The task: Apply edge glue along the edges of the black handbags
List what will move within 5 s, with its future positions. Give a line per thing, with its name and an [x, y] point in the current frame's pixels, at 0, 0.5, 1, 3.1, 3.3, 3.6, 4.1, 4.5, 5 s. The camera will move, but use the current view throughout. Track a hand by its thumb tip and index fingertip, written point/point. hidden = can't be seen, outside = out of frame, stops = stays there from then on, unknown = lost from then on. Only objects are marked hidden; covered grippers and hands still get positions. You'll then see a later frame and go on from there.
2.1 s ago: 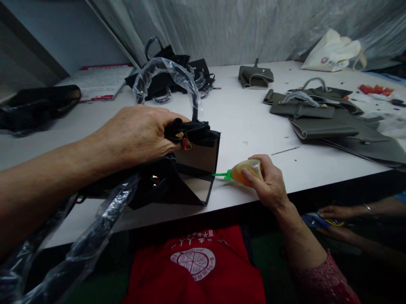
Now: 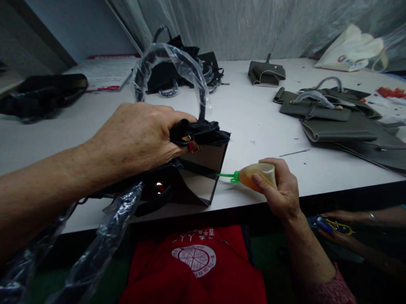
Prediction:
black handbag with plastic-wrapped handles: [178, 167] [178, 168] [177, 170] hidden [168, 196] [170, 201] [169, 206] [170, 206] [168, 209]
glue bottle with green nozzle: [256, 177] [253, 184] [253, 189] [253, 191] [258, 192] [251, 193] [248, 195] [250, 195] [253, 196]
right hand: [251, 175]/[257, 165] [249, 182]/[255, 170] [248, 187]/[252, 174] [248, 190]/[252, 176] [255, 191]/[259, 177] [248, 194]/[254, 181] [247, 194]/[252, 180] [248, 195]/[253, 182] [249, 191]/[253, 183]

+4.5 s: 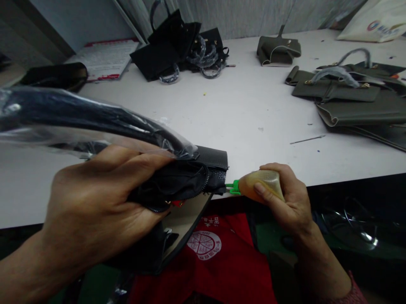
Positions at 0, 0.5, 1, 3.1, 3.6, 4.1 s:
glue bottle with green nozzle: [259, 185] [261, 186] [269, 182] [261, 181] [271, 184] [265, 197]
left hand: [172, 183]/[175, 163] [172, 191]/[168, 167] [164, 191]/[162, 171] unknown
right hand: [257, 185]/[261, 171] [257, 181]/[262, 172] [264, 178]/[268, 171] [259, 178]/[264, 169] [265, 179]/[269, 171] [260, 193]/[263, 177]

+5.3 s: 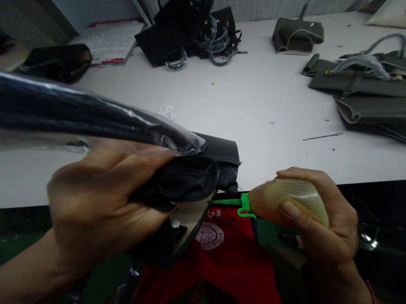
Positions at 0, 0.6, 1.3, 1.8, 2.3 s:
glue bottle with green nozzle: [284, 201] [275, 191] [269, 181] [282, 197] [284, 203]
right hand: [276, 194]/[279, 174] [269, 187]/[274, 170] [266, 180]/[275, 164] [278, 198]/[281, 176] [273, 192]/[274, 172]

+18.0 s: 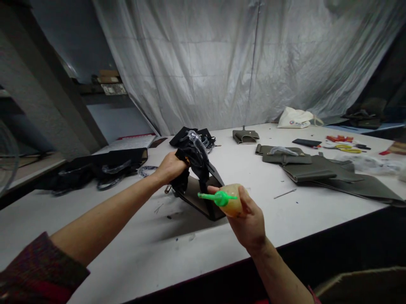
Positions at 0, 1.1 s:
black handbag with plastic-wrapped handles: [197, 182] [220, 174]
glue bottle with green nozzle: [232, 200] [241, 176]
left hand: [193, 163]/[190, 162] [210, 163]/[208, 161]
right hand: [239, 185]/[226, 188] [254, 166]/[243, 164]

